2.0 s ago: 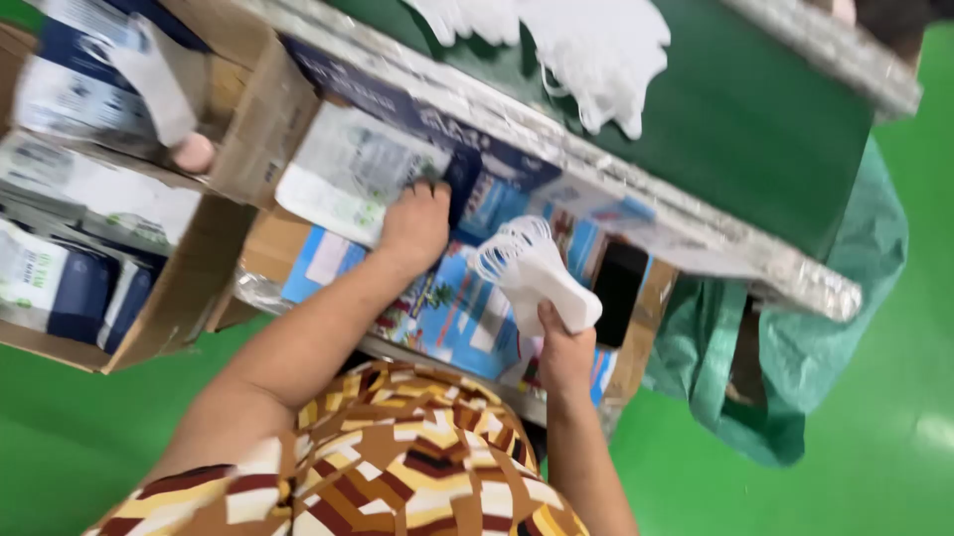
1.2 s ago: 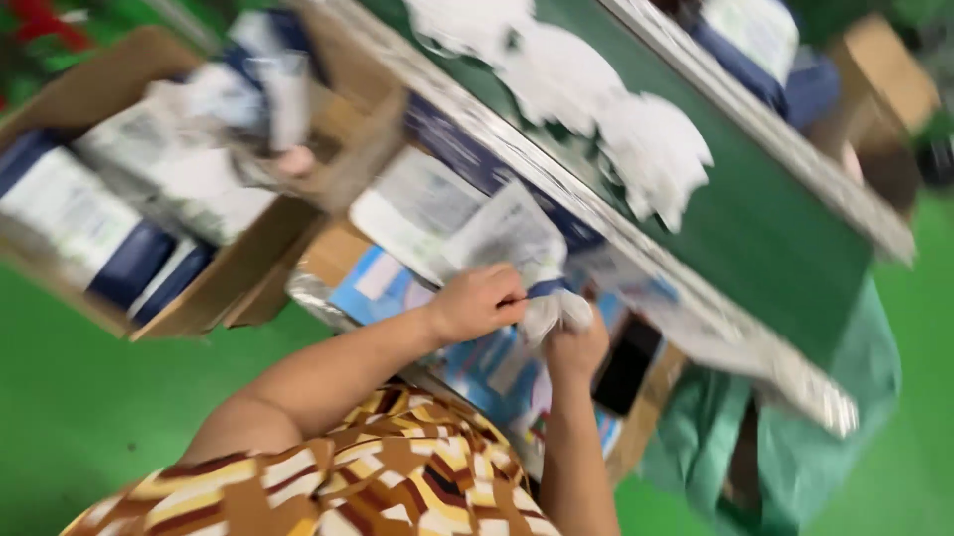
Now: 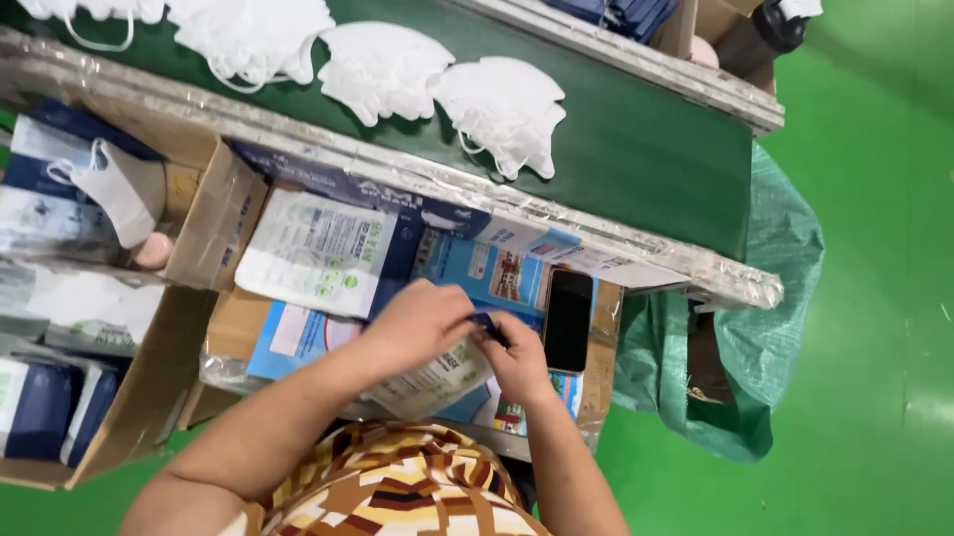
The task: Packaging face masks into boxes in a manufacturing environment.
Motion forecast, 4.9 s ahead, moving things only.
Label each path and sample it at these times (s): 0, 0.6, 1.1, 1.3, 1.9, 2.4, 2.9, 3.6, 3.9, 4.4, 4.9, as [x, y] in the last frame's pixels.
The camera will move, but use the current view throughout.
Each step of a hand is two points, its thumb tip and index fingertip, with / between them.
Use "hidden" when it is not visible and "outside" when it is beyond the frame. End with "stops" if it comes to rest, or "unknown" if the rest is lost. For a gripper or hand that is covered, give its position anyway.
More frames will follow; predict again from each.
stack of white masks: [502, 112] [533, 106] [548, 267] [483, 304] [462, 316] [494, 349] [472, 307] [477, 293] [473, 323] hidden hidden
white and navy mask pouch: [435, 372] [729, 181] hidden hidden hidden hidden hidden hidden hidden hidden hidden
white and navy mask pouch: [326, 253] [326, 253] [326, 253] [326, 253] [326, 253] [326, 253] [326, 257] [391, 270] [420, 363] [425, 344] [520, 279]
left hand: [471, 325]/[467, 317] [554, 156]/[536, 98] [511, 285]/[526, 240] [449, 316]/[435, 230] [439, 335]/[464, 276] [395, 277]/[401, 254] [396, 278]/[389, 258] [445, 309]/[439, 305] [445, 308]/[442, 301] [444, 295]/[430, 292] [465, 211]/[460, 188]
right hand: [476, 337]/[478, 321] [572, 308]/[563, 290] [572, 296]/[557, 266] [488, 329]/[508, 289] [457, 346]/[504, 291] [534, 339]/[522, 332] [486, 330]/[482, 303] [456, 325]/[451, 312] [469, 349]/[458, 337] [456, 334]/[463, 309] [562, 306]/[548, 308]

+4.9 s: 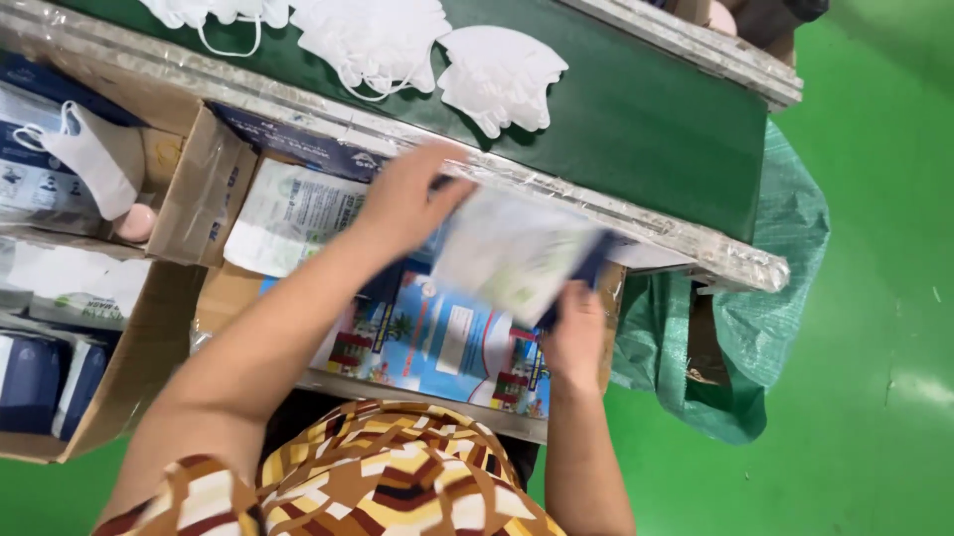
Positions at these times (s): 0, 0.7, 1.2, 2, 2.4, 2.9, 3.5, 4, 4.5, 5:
stack of white masks: [499, 77] [537, 239] [468, 311] [467, 295] [438, 307] hidden hidden hidden hidden hidden
stack of white masks: [370, 40] [370, 40] [370, 40] [370, 40] [370, 40] [370, 40] [370, 40] [370, 40] [494, 159] [474, 297]
white and navy mask pouch: [522, 256] [746, 155] stops
white and navy mask pouch: [298, 219] [298, 219] [298, 219] [311, 232] [377, 250] [405, 348] [420, 343] [582, 204] [657, 137] [657, 137]
left hand: [467, 185]/[463, 159] [502, 253]/[516, 225] [447, 321]/[476, 266] [371, 241]/[363, 231] [410, 289]/[403, 286] [447, 302]/[446, 299] [442, 322]/[437, 312] [420, 118]/[380, 51] [450, 170]/[465, 146] [433, 334]/[456, 257]
right hand: [564, 284]/[550, 286] [558, 291]/[586, 242] [448, 335]/[473, 289] [485, 319]/[479, 296] [448, 305]/[455, 290] [439, 355]/[435, 348] [449, 332]/[458, 305] [567, 277]/[545, 264] [549, 290]/[557, 251] [458, 328]/[511, 276]

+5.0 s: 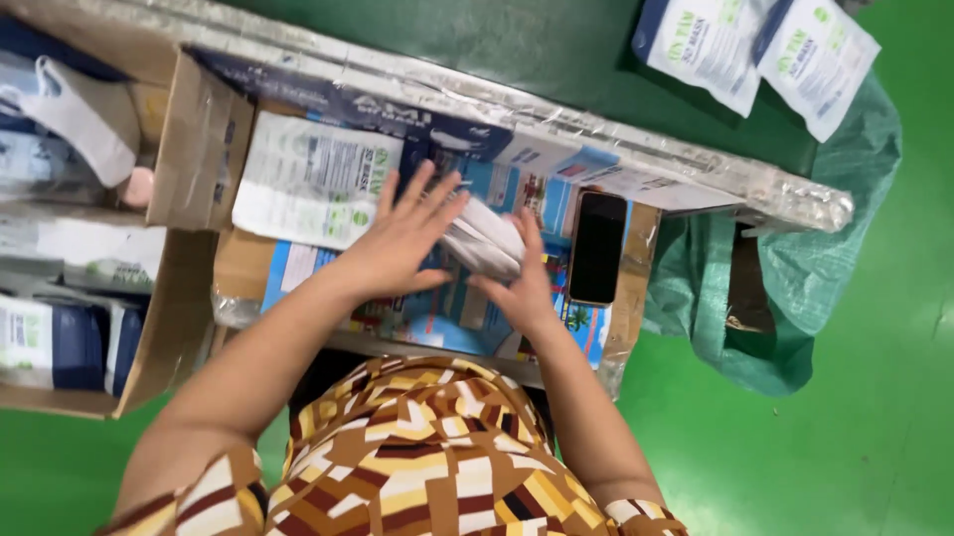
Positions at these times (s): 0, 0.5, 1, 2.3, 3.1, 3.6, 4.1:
stack of white masks: [481, 238] [476, 245] [486, 261] [462, 225] hidden hidden hidden
white and navy mask pouch: [319, 182] [319, 182] [319, 182] [328, 196] [345, 296] [343, 357] [348, 353]
left hand: [444, 279]/[463, 194] [458, 264]/[481, 212] [454, 289]/[497, 241] [436, 231]/[425, 227] [401, 207]/[395, 208] [429, 273]/[437, 255] [407, 258]/[397, 248]
right hand: [469, 271]/[524, 213] [463, 263]/[468, 231] [467, 271]/[479, 223] [455, 253]/[454, 239] [444, 267]/[443, 246] [451, 260]/[448, 254] [474, 259]/[469, 251]

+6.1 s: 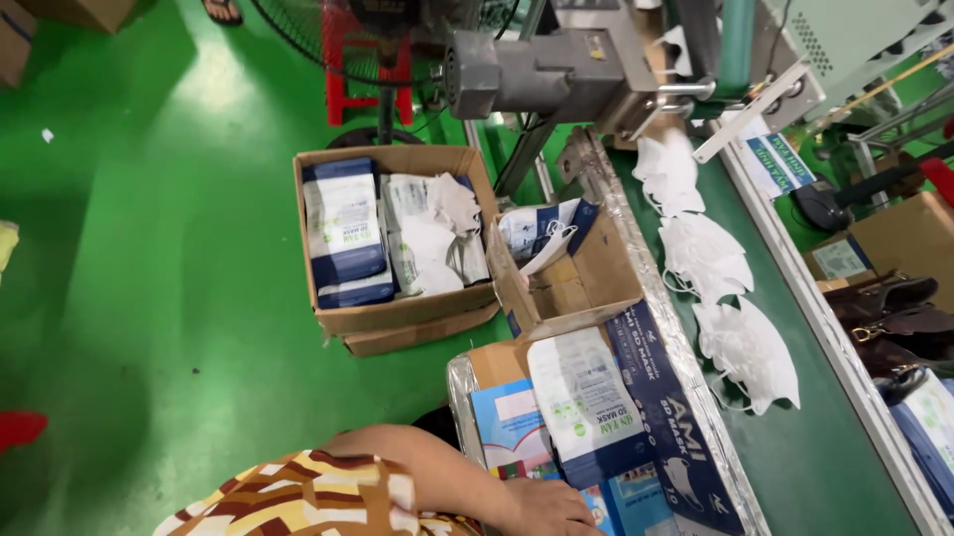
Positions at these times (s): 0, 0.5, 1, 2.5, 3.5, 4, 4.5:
stack of white masks: [745, 353] [745, 353] [745, 353] [642, 507] outside outside outside
left hand: outside [565, 524]/[585, 519] outside [595, 505]/[599, 504] outside [582, 465]/[584, 458] [597, 451]/[589, 438]

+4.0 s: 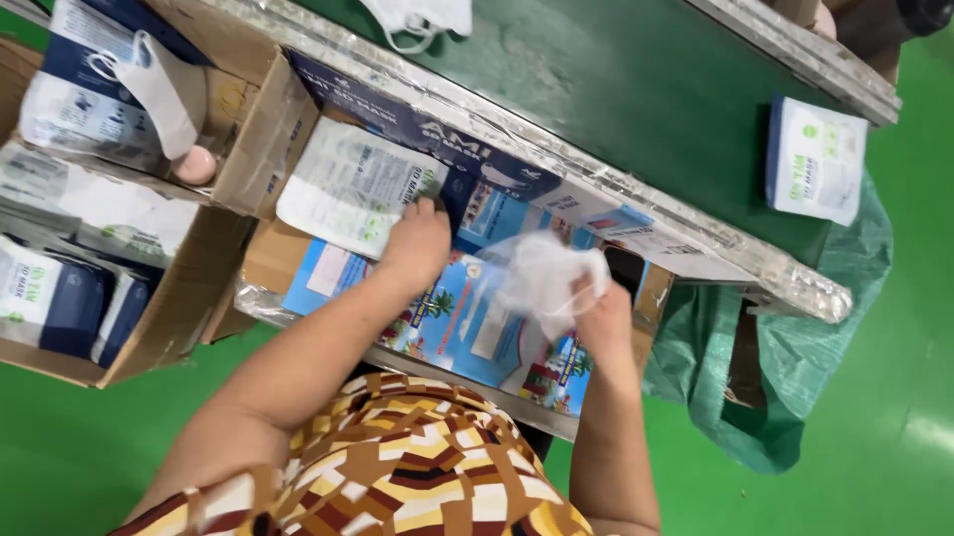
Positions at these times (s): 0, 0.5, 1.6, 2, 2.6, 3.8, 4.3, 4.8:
stack of white masks: [549, 278] [668, 458] [500, 278] hidden hidden hidden hidden hidden
stack of white masks: [420, 16] [420, 16] [420, 16] [420, 16] [420, 16] [566, 255] [524, 283] [521, 274]
white and navy mask pouch: [367, 189] [367, 195] [457, 308] [456, 296] [462, 339] [788, 143] stops
left hand: [436, 234]/[435, 224] [436, 211]/[422, 206] [476, 250]/[468, 241] [478, 258]/[470, 259] [481, 292]/[478, 281] [492, 247]/[507, 207] [477, 307]/[510, 234] [476, 295]/[512, 230]
right hand: [563, 283]/[564, 282] [534, 336]/[523, 325] [482, 305]/[477, 288] [470, 320]/[471, 294] [486, 293]/[489, 281] [545, 260]/[568, 219] [485, 301]/[520, 256] [486, 295]/[512, 258]

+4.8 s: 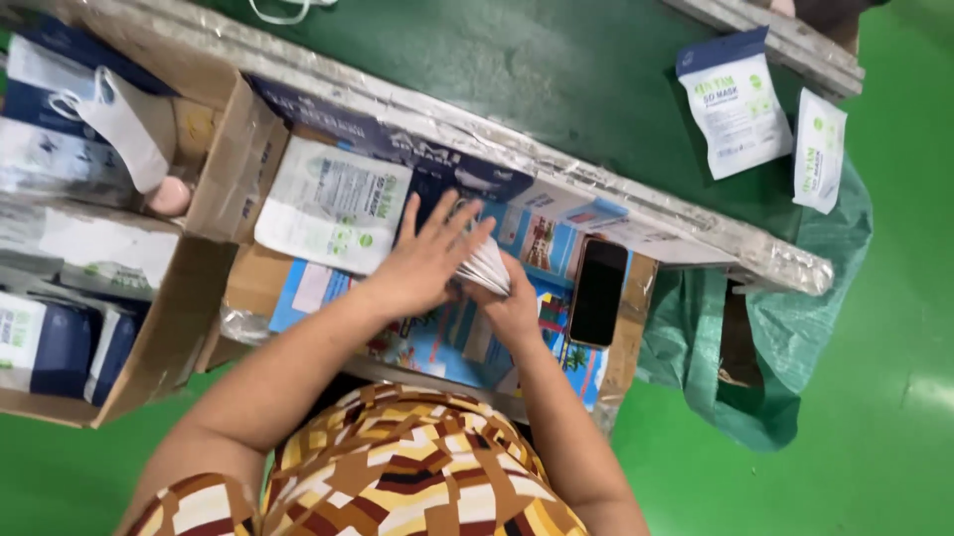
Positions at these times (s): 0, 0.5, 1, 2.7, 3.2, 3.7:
stack of white masks: [483, 264] [512, 320] [481, 259] hidden hidden hidden
white and navy mask pouch: [344, 207] [344, 207] [327, 195] [290, 210] [377, 243] [450, 271]
left hand: [455, 290]/[484, 220] [408, 235]/[419, 200] [380, 202]/[375, 196] [412, 207]/[410, 201] [387, 222]/[393, 188] [425, 284]/[422, 267]
right hand: [466, 289]/[489, 249] [533, 322]/[512, 300] [505, 281]/[496, 259] unknown

